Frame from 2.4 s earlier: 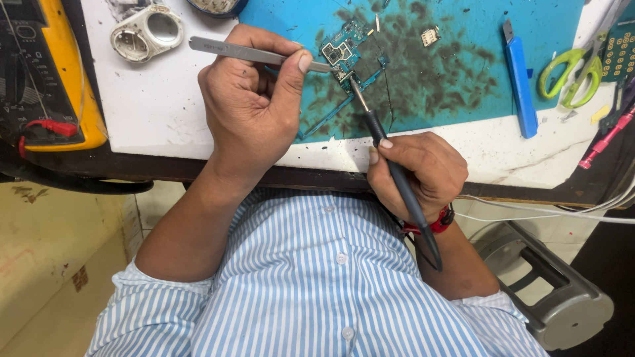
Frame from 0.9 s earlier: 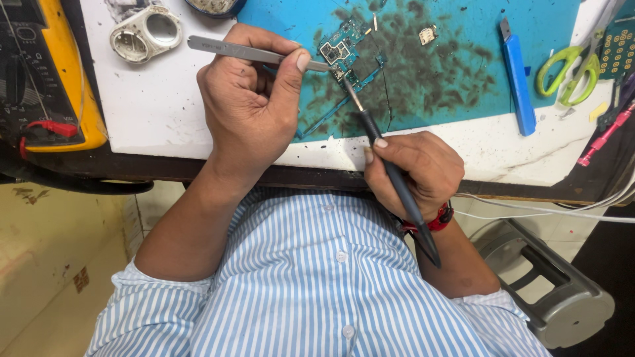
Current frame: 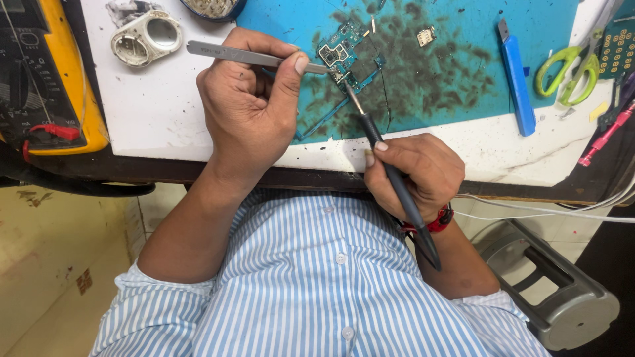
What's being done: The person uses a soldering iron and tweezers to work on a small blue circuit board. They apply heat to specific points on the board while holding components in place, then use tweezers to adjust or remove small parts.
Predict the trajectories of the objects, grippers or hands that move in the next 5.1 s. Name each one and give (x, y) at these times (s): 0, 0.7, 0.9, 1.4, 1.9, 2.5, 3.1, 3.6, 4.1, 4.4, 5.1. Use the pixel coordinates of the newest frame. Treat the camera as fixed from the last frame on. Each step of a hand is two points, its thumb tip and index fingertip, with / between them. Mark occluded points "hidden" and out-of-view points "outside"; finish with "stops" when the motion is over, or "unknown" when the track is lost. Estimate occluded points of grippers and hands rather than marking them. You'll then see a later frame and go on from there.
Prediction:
metal tweezers: (257, 59) (263, 119) (265, 136) (257, 136) (209, 82) (232, 92) (242, 85) stops
black-handled soldering iron: (391, 173) (393, 167) (394, 166) (395, 166) (399, 159) (392, 160) stops
left hand: (299, 53)/(291, 58) (303, 111)/(290, 105) (301, 125)/(288, 120) (294, 119)/(281, 120) (252, 68)/(239, 70) (269, 79)/(258, 80) (278, 76)/(268, 76) stops

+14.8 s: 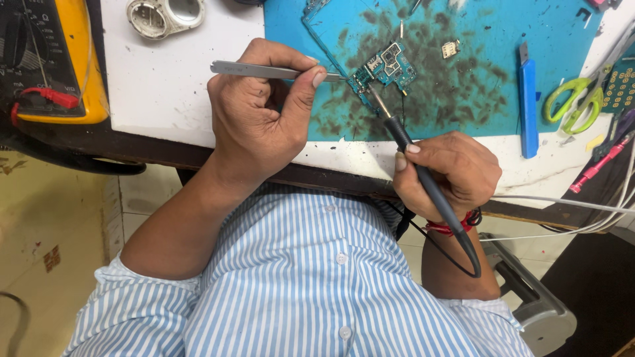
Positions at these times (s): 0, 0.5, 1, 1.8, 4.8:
metal tweezers: (277, 72) (277, 73) (279, 76) (307, 114) outside
black-handled soldering iron: (424, 175) (414, 167) (423, 171) (438, 150) hidden
small blue circuit board: (379, 68) (379, 68) (379, 68) (381, 82) (403, 41)
left hand: (318, 67)/(308, 69) (320, 70)/(308, 69) (319, 69)/(309, 70) (341, 91)/(327, 90) (391, 100)/(353, 23)
right hand: (402, 149)/(415, 150) (393, 149)/(404, 141) (403, 149)/(416, 146) (424, 134)/(442, 131) (544, 37)/(581, 18)

